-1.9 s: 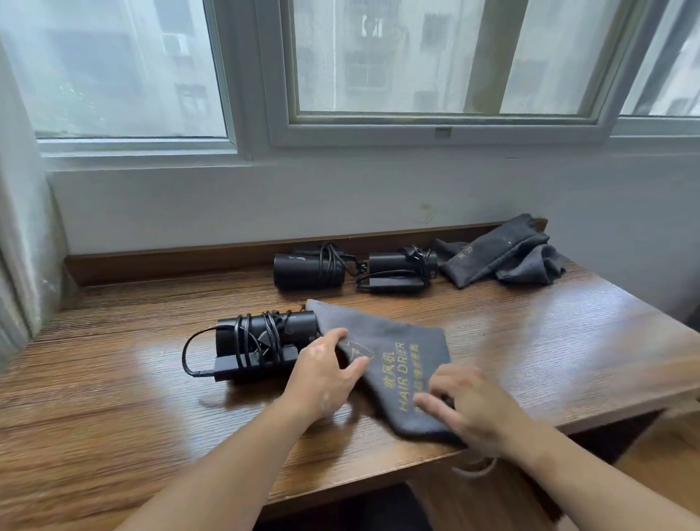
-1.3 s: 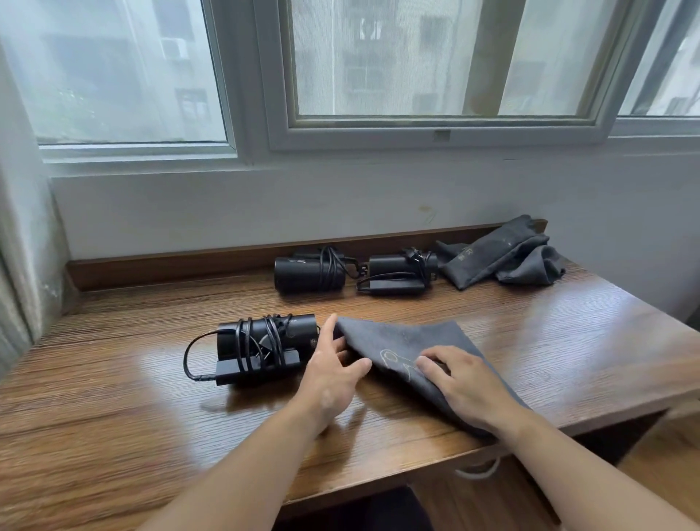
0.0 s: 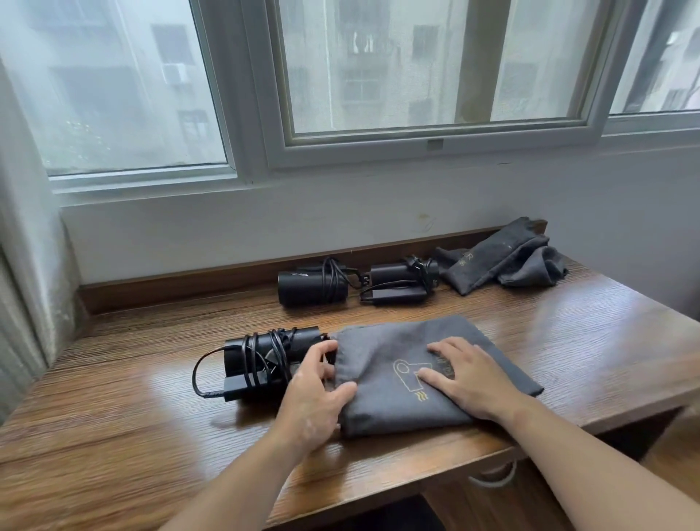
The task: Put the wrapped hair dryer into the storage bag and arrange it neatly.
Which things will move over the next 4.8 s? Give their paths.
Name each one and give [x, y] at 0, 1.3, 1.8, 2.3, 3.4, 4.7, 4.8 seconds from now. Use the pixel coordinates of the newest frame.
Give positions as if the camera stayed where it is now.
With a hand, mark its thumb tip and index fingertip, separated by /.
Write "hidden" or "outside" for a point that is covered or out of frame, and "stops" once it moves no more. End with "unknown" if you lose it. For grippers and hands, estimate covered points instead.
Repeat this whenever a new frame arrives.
black hair dryer with wrapped cord: [266, 362] [261, 365] [311, 377] [333, 380] [328, 388] hidden hidden
gray drawstring hair dryer bag: [421, 374] [439, 361] [441, 362] [439, 363] [407, 355] [349, 336] [353, 327]
left hand: [356, 383]/[343, 343] [251, 411]/[255, 332] [298, 422]/[301, 333] [334, 423]/[312, 364] [292, 387]/[314, 359] [290, 384]/[299, 380] [293, 360]/[298, 359]
right hand: [420, 368]/[428, 347] [372, 344]/[374, 351] [362, 337]/[362, 345] [346, 335]/[343, 341] [310, 411]/[337, 372] [417, 374]/[393, 360] [419, 344]/[395, 335]

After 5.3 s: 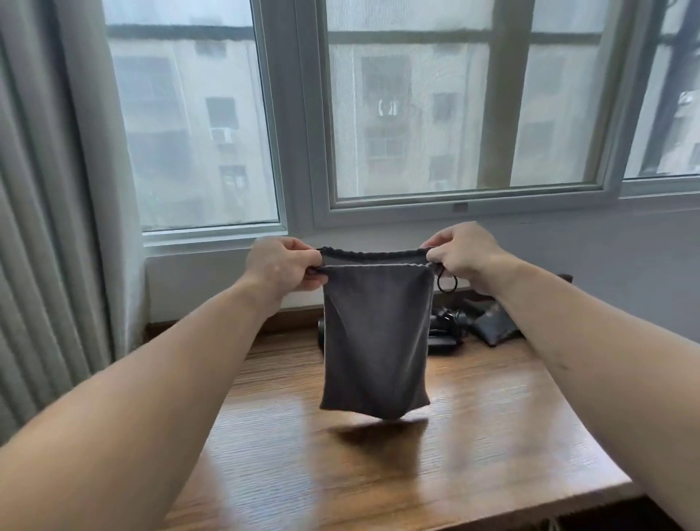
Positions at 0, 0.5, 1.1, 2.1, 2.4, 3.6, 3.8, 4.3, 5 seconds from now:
gray drawstring hair dryer bag: [375, 334] [335, 336] [329, 411] [361, 450] [343, 428] [335, 445] [337, 441] [343, 465] [237, 515]
left hand: [320, 261]/[315, 261] [271, 280]/[271, 278] [266, 448]/[266, 441] [309, 429]/[320, 416] [307, 411]/[321, 393] [275, 422]/[270, 402] [268, 411]/[268, 398] [275, 436]/[272, 446] [173, 433]/[188, 439]
right hand: [434, 261]/[422, 256] [389, 273]/[378, 267] [403, 400]/[385, 400] [367, 420]/[360, 391] [356, 385]/[364, 372] [319, 375]/[316, 344] [338, 379]/[317, 366] [362, 403]/[359, 402] [278, 412]/[274, 415]

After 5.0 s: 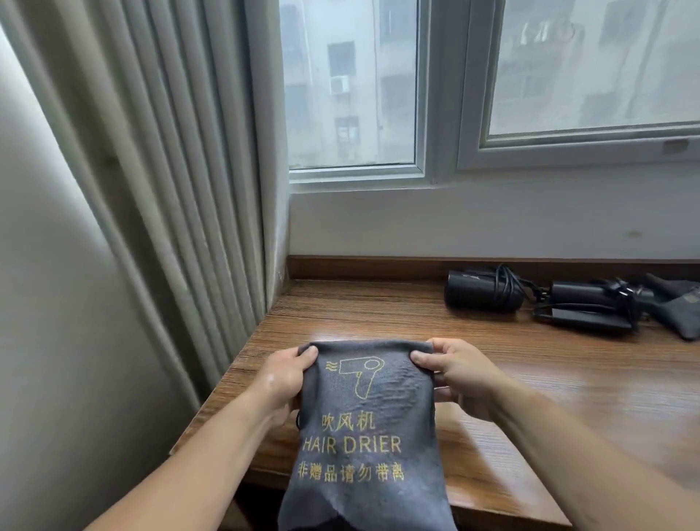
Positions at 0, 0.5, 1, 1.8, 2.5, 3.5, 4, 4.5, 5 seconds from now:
gray drawstring hair dryer bag: [364, 436] [328, 375] [335, 337] [331, 312] [308, 294] stops
black hair dryer with wrapped cord and protruding plug: [485, 290] [485, 290] [485, 290] [485, 290] [485, 290] [477, 293] [530, 352] [556, 353] [524, 354]
gray drawstring hair dryer bag with long cord: [678, 307] [678, 307] [678, 307] [678, 307] [678, 307] [678, 307] [678, 307] outside outside
left hand: [315, 351]/[326, 360] [288, 298]/[288, 308] [296, 270]/[288, 284] [299, 323]/[286, 281] [298, 327]/[275, 289] [477, 314]/[465, 279] [538, 386]/[520, 330] [565, 386]/[547, 331] [531, 390]/[506, 334]
right hand: [410, 356]/[406, 357] [350, 300]/[346, 301] [345, 278]/[353, 286] [315, 316]/[336, 278] [354, 343]/[371, 297] [568, 344]/[576, 318] [649, 356]/[660, 332] [694, 323]/[698, 331] outside

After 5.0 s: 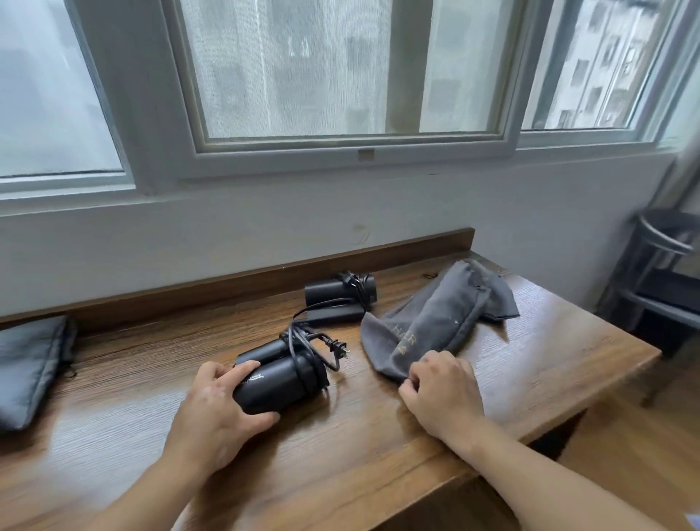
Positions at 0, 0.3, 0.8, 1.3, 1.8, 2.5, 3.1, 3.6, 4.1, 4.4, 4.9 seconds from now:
black hair dryer with wrapped cord and protruding plug: [280, 372] [250, 392] [230, 404] [224, 406] [141, 419] [139, 430] [7, 482] [80, 511] [138, 475] [166, 486] [133, 464]
gray drawstring hair dryer bag with long cord: [429, 320] [405, 374] [387, 399] [376, 418] [350, 391] [324, 411] [278, 414] [269, 407] [276, 404] [277, 404] [259, 406]
left hand: [282, 416]/[256, 360] [250, 445]/[224, 384] [219, 465]/[199, 398] [215, 464]/[198, 396] [128, 482]/[104, 416] [116, 503]/[97, 428] outside outside/[8, 522] outside/[76, 475] outside/[113, 471] outside/[76, 456]
right hand: [407, 378]/[418, 393] [369, 450]/[382, 458] [407, 378]/[387, 350] [364, 390]/[371, 379] [358, 351]/[360, 357] [342, 520]/[348, 465] [211, 471]/[223, 479] [202, 416]/[208, 425] [186, 414]/[193, 423] [168, 408]/[179, 416] [168, 415]/[171, 423]

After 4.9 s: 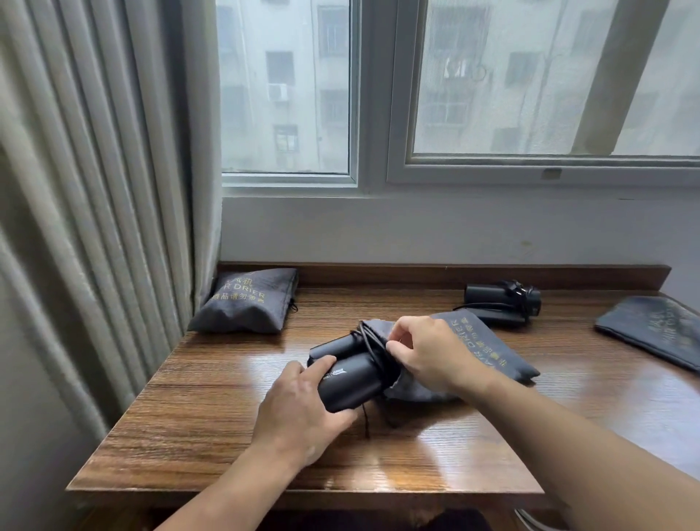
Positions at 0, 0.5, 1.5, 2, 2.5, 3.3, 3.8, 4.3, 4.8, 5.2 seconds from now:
black hair dryer with wrapped cord and protruding plug: [352, 371] [371, 395] [370, 400] hidden hidden hidden hidden hidden hidden hidden
gray drawstring hair dryer bag with long cord: [459, 354] [466, 368] [416, 353] [414, 349] [403, 332] [390, 299] [379, 274] [421, 339] [450, 380] [432, 375]
left hand: [361, 406]/[338, 347] [378, 426]/[368, 360] [372, 420]/[355, 367] [394, 406]/[386, 364] [362, 367]/[366, 356] [341, 216]/[345, 211] [330, 221]/[333, 216] [481, 400]/[479, 389] [446, 333]/[445, 325] [454, 344]/[427, 338]
right hand: [389, 342]/[391, 348] [378, 337]/[381, 344] [382, 374]/[384, 375] [409, 407]/[429, 357] [450, 380]/[443, 361] [451, 219]/[443, 217] [439, 218]/[429, 214] [507, 309]/[486, 304] [544, 361]/[519, 355] [536, 354]/[521, 346]

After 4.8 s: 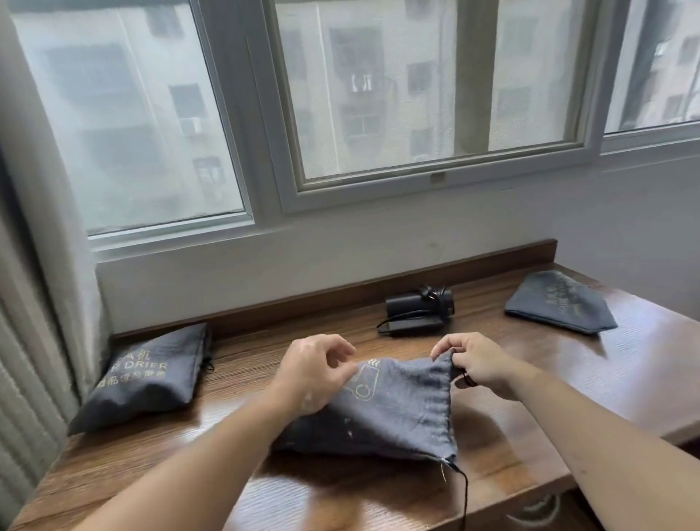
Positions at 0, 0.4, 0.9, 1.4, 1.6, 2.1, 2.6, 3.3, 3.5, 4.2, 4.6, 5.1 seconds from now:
gray drawstring hair dryer bag with long cord: [377, 407] [359, 407] [316, 422] [319, 422] [320, 419] [305, 377] [303, 409] [328, 419] [340, 420] [265, 420] [249, 421] [250, 381]
left hand: [357, 365]/[355, 356] [372, 370]/[351, 367] [286, 361]/[272, 385] [309, 357]/[308, 369] [295, 359]/[299, 361] [242, 332]/[251, 329] [229, 364]/[241, 355] [285, 425]/[268, 376] [300, 437]/[282, 393] [235, 385]/[237, 401] [234, 482]/[212, 405] [250, 426]/[212, 378]
right hand: [460, 364]/[436, 364] [452, 358]/[437, 353] [374, 359]/[381, 370] [345, 370]/[356, 374] [351, 360]/[350, 361] [330, 311]/[327, 308] [314, 355]/[316, 350] [356, 373]/[354, 370] [357, 372]/[360, 373] [280, 373]/[299, 349] [265, 487]/[286, 372] [265, 431]/[285, 350]

